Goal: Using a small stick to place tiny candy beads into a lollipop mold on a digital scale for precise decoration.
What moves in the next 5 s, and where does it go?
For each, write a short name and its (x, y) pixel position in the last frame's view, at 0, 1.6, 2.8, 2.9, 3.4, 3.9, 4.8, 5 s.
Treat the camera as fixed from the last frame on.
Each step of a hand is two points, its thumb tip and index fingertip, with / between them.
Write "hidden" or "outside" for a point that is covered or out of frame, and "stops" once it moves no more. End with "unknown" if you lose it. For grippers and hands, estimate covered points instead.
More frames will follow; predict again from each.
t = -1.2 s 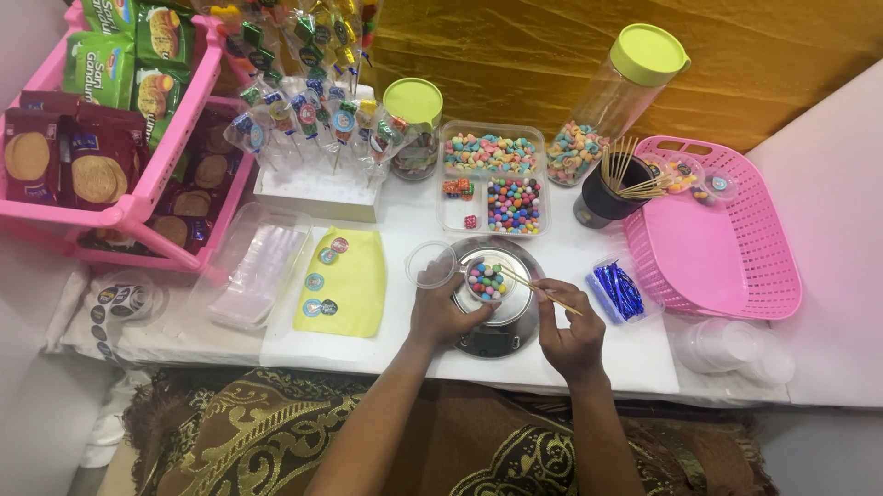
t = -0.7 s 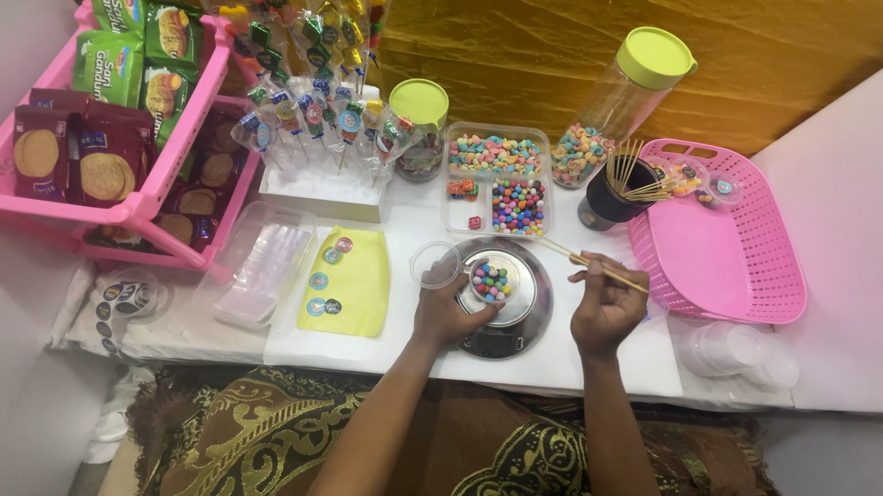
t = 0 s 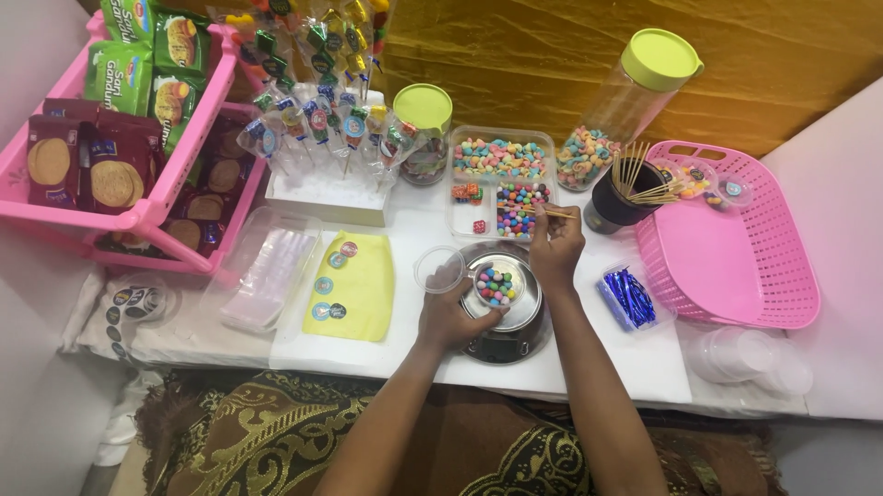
pair of thin wooden sticks: (546, 211) (558, 220) (564, 296) (568, 291) (590, 253) (575, 239) (565, 280) (574, 276)
right hand: (539, 208)/(548, 213) (555, 217)/(561, 222) (578, 300)/(588, 305) (581, 297)/(590, 303) (572, 249)/(579, 254) (576, 234)/(582, 240) (569, 279)/(576, 281) (580, 272)/(589, 273)

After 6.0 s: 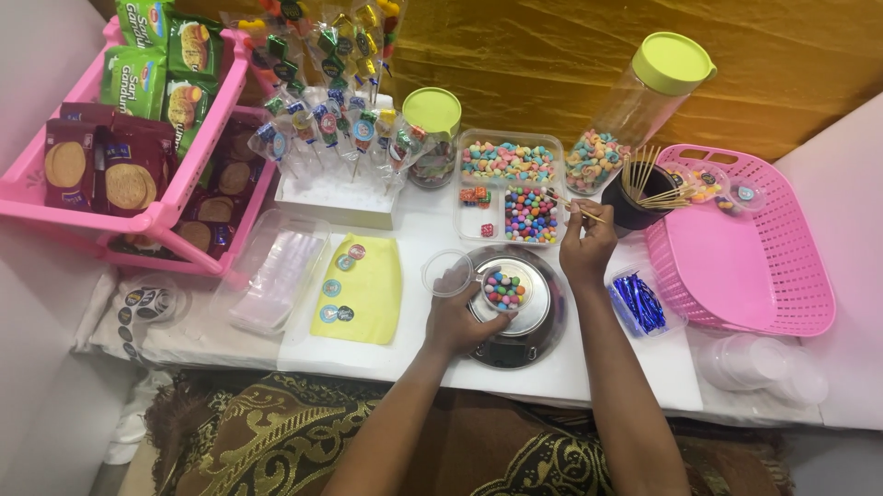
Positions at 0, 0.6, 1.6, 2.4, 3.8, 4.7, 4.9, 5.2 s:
pair of thin wooden sticks: (577, 209) (587, 216) (586, 212) (580, 214) (576, 237) (565, 243) (558, 242) (575, 249)
right hand: (577, 204)/(579, 210) (590, 210)/(594, 217) (597, 210)/(601, 215) (578, 209)/(583, 216) (575, 234)/(581, 242) (566, 242)/(570, 251) (560, 245)/(566, 251) (571, 244)/(574, 252)

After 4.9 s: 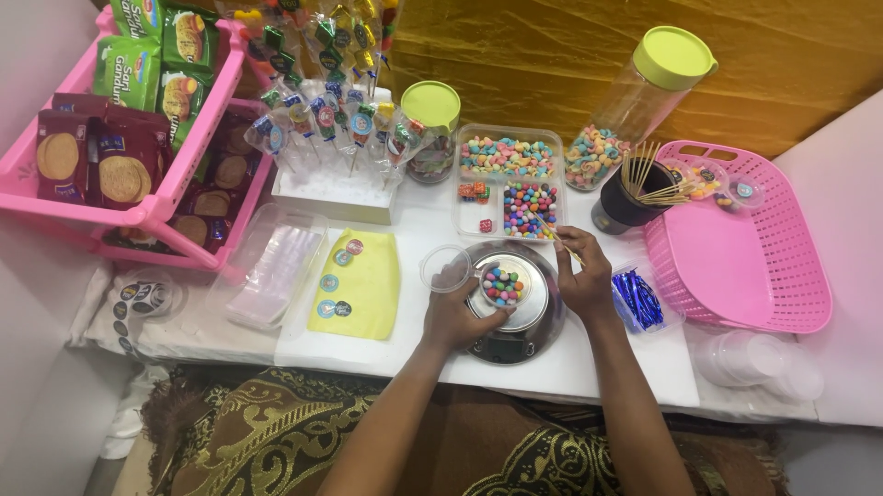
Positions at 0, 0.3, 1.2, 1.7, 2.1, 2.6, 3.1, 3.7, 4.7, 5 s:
pair of thin wooden sticks: (557, 237) (574, 244) (583, 245) (584, 242) (575, 233) (576, 234) (571, 232) (576, 238) stops
right hand: (559, 239)/(564, 246) (570, 239)/(572, 246) (584, 240)/(588, 247) (583, 235)/(588, 243) (571, 228)/(577, 235) (569, 227)/(574, 234) (574, 226)/(578, 234) (578, 233)/(582, 240) (559, 231)/(568, 237) (558, 230)/(564, 237)

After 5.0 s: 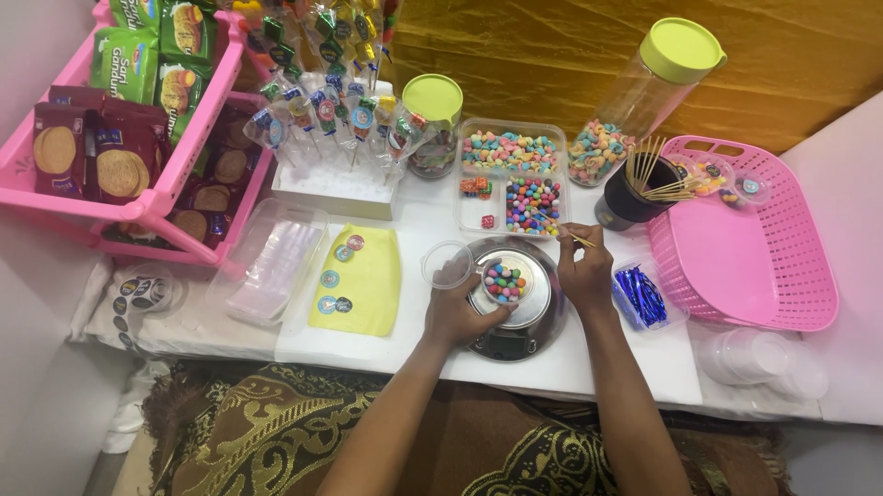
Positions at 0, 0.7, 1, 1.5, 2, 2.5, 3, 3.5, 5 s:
right hand: (563, 226)/(569, 234) (573, 224)/(577, 233) (576, 222)/(581, 233) (578, 222)/(582, 231) (586, 223)/(592, 231) (576, 223)/(583, 231) (564, 221)/(570, 231) (573, 225)/(578, 234) (585, 230)/(590, 236)

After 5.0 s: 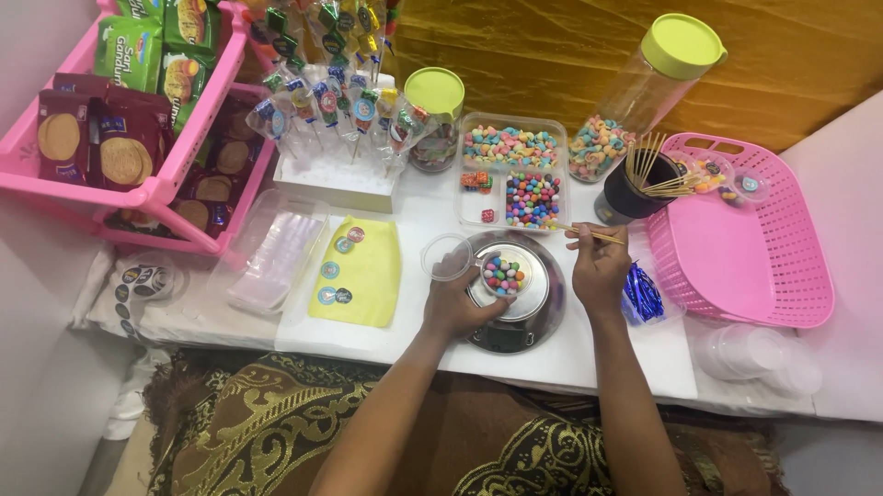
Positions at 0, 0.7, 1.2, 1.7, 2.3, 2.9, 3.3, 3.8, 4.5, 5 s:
pair of thin wooden sticks: (589, 233) (582, 229) (590, 229) (568, 282) (601, 294) (574, 296) (558, 314) stops
left hand: (505, 307)/(485, 274) (505, 308)/(485, 273) (506, 308)/(487, 271) (508, 304)/(486, 273) (507, 304)/(486, 273) (507, 304)/(486, 274) (506, 304)/(485, 273) (500, 293)/(480, 271) (500, 305)/(485, 282) (491, 280)/(484, 281)
right hand: (585, 225)/(589, 232) (578, 223)/(582, 231) (591, 221)/(592, 229) (577, 273)/(581, 279) (609, 277)/(613, 286) (578, 275)/(583, 281) (542, 255)/(549, 244) (447, 289)/(463, 218) (495, 298)/(515, 254) (516, 288)/(509, 254)

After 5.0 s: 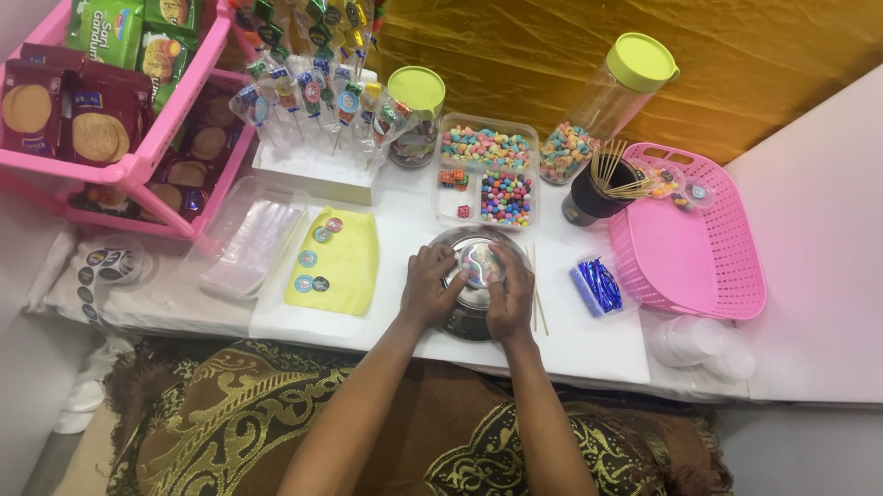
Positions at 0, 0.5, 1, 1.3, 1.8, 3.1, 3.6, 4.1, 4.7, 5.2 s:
left hand: (470, 270)/(462, 272) (468, 271)/(474, 242) (471, 275)/(478, 245) (470, 274)/(474, 247) (469, 274)/(472, 249) (470, 270)/(474, 251) (469, 252)/(475, 251) (466, 251)/(473, 249) (438, 245)/(439, 240) (334, 246)/(324, 241)
right hand: (493, 279)/(487, 246) (495, 276)/(491, 238) (496, 272)/(490, 238) (502, 267)/(498, 236) (502, 253)/(509, 231) (492, 276)/(505, 241) (507, 259)/(518, 228) (506, 260)/(496, 247) (518, 262)/(508, 251) (515, 262)/(509, 256)

